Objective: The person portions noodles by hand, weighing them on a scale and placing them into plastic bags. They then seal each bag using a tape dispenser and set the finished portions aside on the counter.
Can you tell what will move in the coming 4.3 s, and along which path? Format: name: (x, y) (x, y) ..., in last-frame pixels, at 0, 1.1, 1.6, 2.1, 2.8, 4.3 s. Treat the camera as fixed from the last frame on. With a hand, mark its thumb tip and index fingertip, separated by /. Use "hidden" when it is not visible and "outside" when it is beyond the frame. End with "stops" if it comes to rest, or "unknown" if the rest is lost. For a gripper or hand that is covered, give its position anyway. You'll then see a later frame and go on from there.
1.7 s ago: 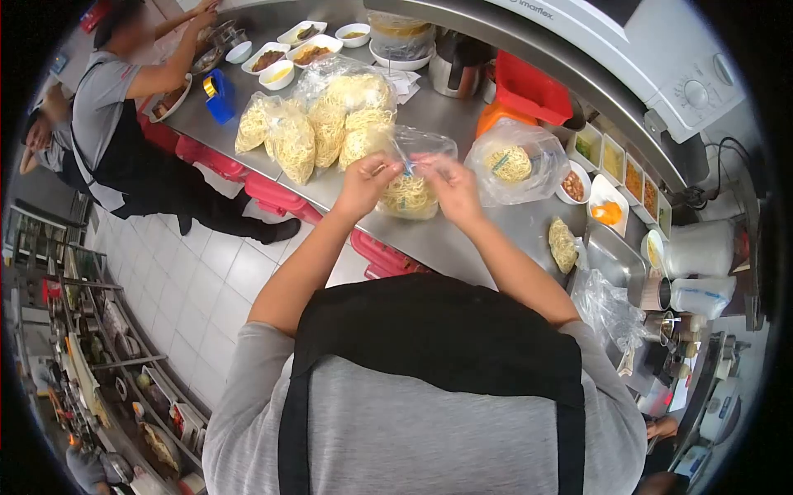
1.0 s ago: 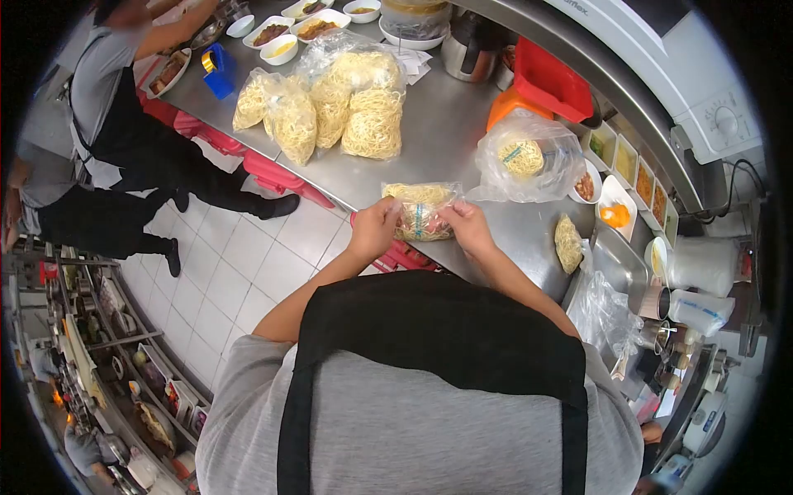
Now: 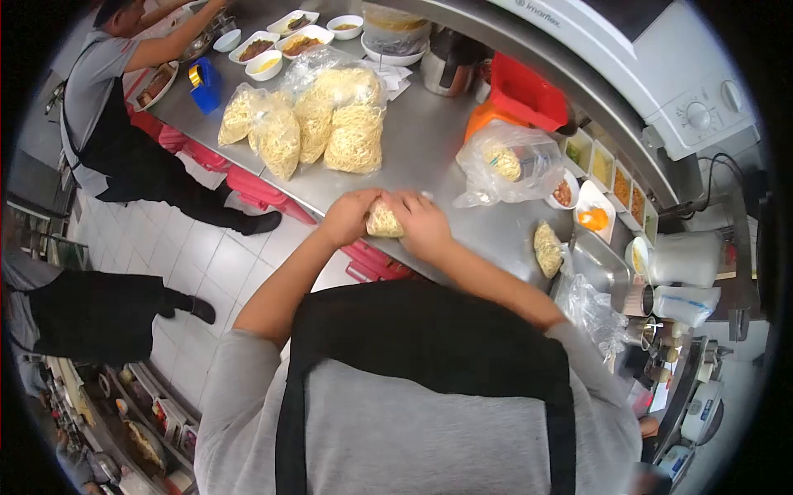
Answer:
small clear bag of noodles: (390, 218) (474, 165) (493, 165) hidden hidden hidden
small clear bag of noodles: (280, 142) (280, 142) (280, 142) (280, 142) (280, 142) (388, 208)
large clear plastic bag holding noodle portions: (509, 165) (499, 174) (499, 171) (496, 180) (497, 174) (500, 174)
left hand: (376, 215)/(385, 191) (473, 205)/(489, 199) (465, 208)/(472, 199) (461, 222)/(468, 217) (291, 135)/(314, 116) (348, 193)/(342, 182)
right hand: (402, 225)/(390, 196) (483, 184)/(484, 157) (476, 192)/(473, 178) (475, 190)/(474, 183) (482, 186)/(471, 179) (432, 202)/(434, 189)

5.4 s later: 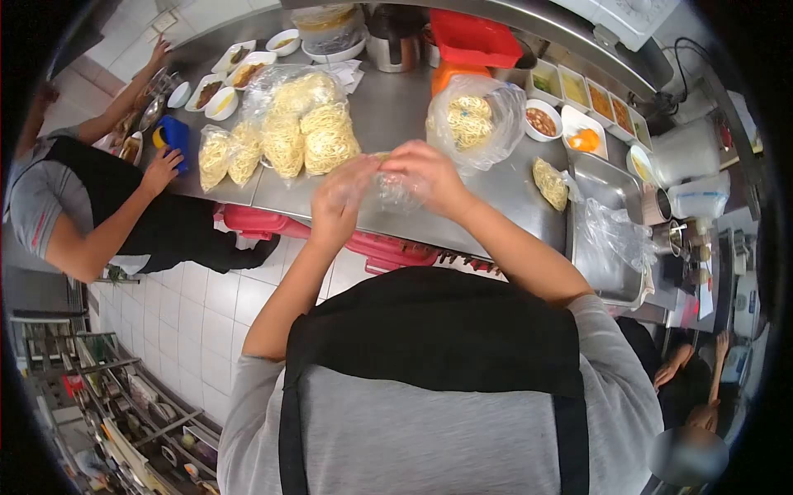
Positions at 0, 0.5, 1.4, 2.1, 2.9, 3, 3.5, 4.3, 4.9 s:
small clear bag of noodles: (394, 183) (385, 207) (373, 203) (480, 105) (473, 119) (468, 121) hidden hidden hidden
small clear bag of noodles: (214, 158) (214, 158) (214, 158) (214, 158) (214, 158) (214, 158) (214, 158) (262, 184) (420, 205)
left hand: (366, 181)/(374, 168) (368, 217)/(372, 218) (348, 204)/(354, 176) (450, 167)/(458, 152) (453, 160)/(463, 150) (453, 162)/(466, 152) (289, 128)/(288, 93) (222, 116)/(225, 116) (408, 202)/(398, 166)
right hand: (395, 184)/(386, 170) (401, 211)/(399, 210) (382, 199)/(367, 181) (484, 133)/(478, 96) (457, 156)/(455, 154) (457, 158)/(453, 155) (482, 133)/(461, 114) (398, 160)/(379, 117) (408, 163)/(410, 160)

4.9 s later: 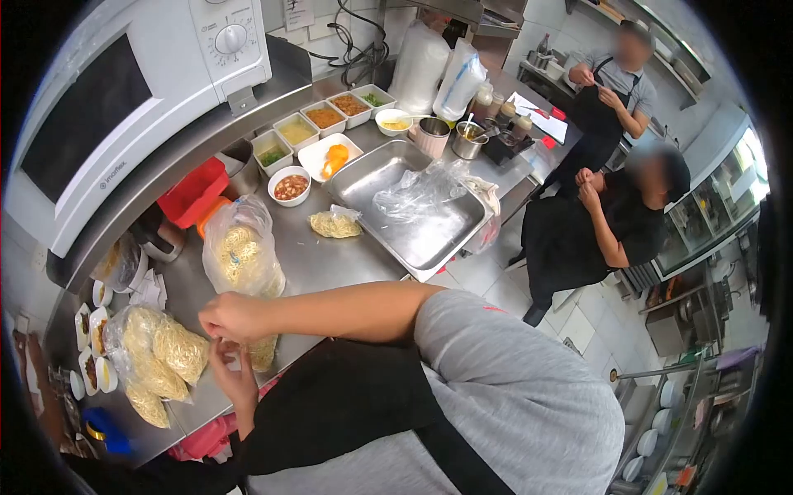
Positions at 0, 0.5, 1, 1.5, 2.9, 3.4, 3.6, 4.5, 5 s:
small clear bag of noodles: (258, 346) (229, 351) (207, 376) (206, 393) (207, 401) (195, 391) (211, 387) (233, 373) (228, 366)
left hand: (251, 351)/(222, 336) (210, 334)/(210, 332) (179, 365)/(181, 365) (189, 381)/(193, 386) (199, 413)/(191, 416) (193, 408)/(182, 407) (217, 398)/(181, 388) (256, 385)/(256, 381) (229, 377)/(238, 377)
right hand: (218, 334)/(217, 331) (200, 296)/(194, 292) (203, 341)/(201, 328) (202, 371)/(196, 363) (213, 352)/(205, 349) (211, 367)/(176, 339) (223, 370)/(193, 356) (254, 360)/(254, 363) (255, 373)/(233, 376)

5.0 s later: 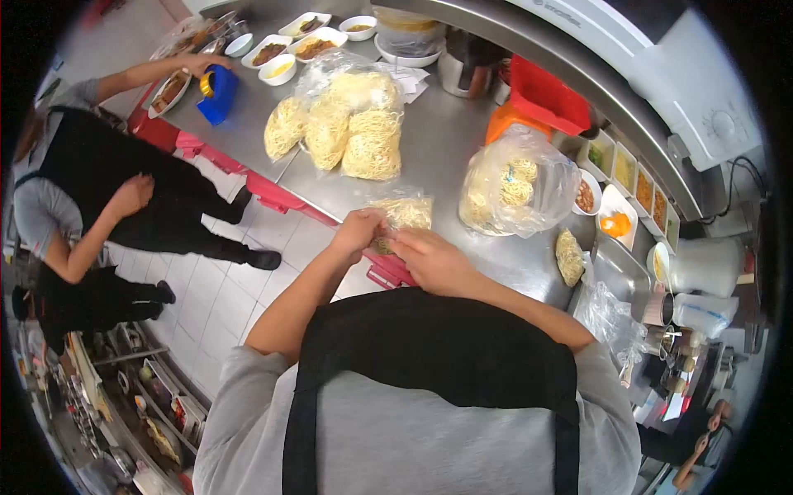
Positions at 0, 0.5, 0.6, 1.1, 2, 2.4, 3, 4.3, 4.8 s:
small clear bag of noodles: (401, 220) (383, 216) (386, 210) (591, 217) (523, 167) (499, 193) (493, 184) (491, 187) hidden
large clear plastic bag holding noodle portions: (517, 186) (517, 186) (517, 186) (517, 186) (498, 203) (492, 208) (491, 200) (505, 204) (502, 248)
left hand: (379, 215)/(384, 225) (361, 219)/(377, 180) (373, 235)/(394, 185) (530, 171)/(540, 146) (500, 187)/(507, 174) (499, 203)/(503, 180) (479, 209)/(488, 179) (472, 222)/(478, 219) (528, 211)/(553, 185)
right hand: (412, 256)/(397, 233) (389, 216)/(387, 206) (396, 217)/(393, 207) (573, 240)/(628, 191) (520, 185)/(540, 152) (508, 205)/(512, 177) (510, 197)/(495, 160) (492, 205)/(496, 190) (508, 245)/(504, 234)

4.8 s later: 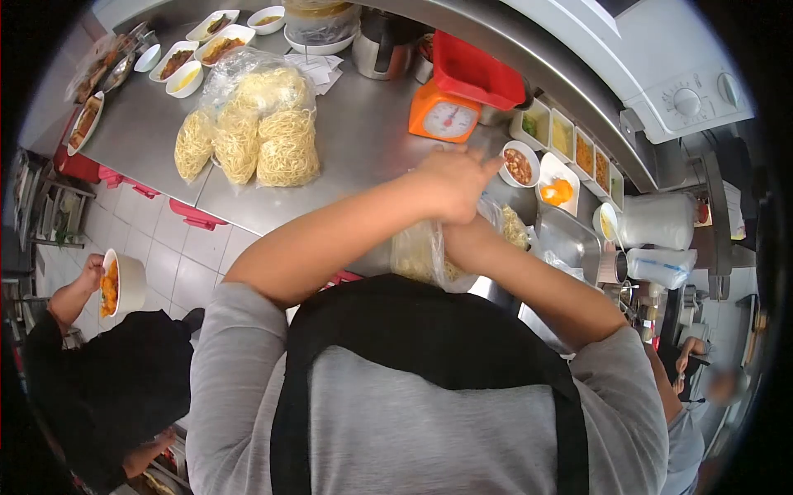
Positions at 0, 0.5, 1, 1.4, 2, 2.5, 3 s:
large clear plastic bag holding noodle portions: (440, 245) (421, 231) (455, 243) (502, 260) (457, 216) (469, 193) (469, 193)
left hand: (464, 201)/(489, 168) (486, 229)/(495, 221) (461, 234)/(508, 195) (388, 273)/(412, 238) (435, 213)/(437, 180) (371, 154)/(363, 142) (343, 119)/(342, 125)
right hand: (445, 237)/(440, 225) (426, 234)/(419, 219) (446, 224)/(443, 211) (503, 293)/(498, 282) (468, 206)/(454, 191) (536, 211)/(514, 190) (457, 287)/(450, 271)

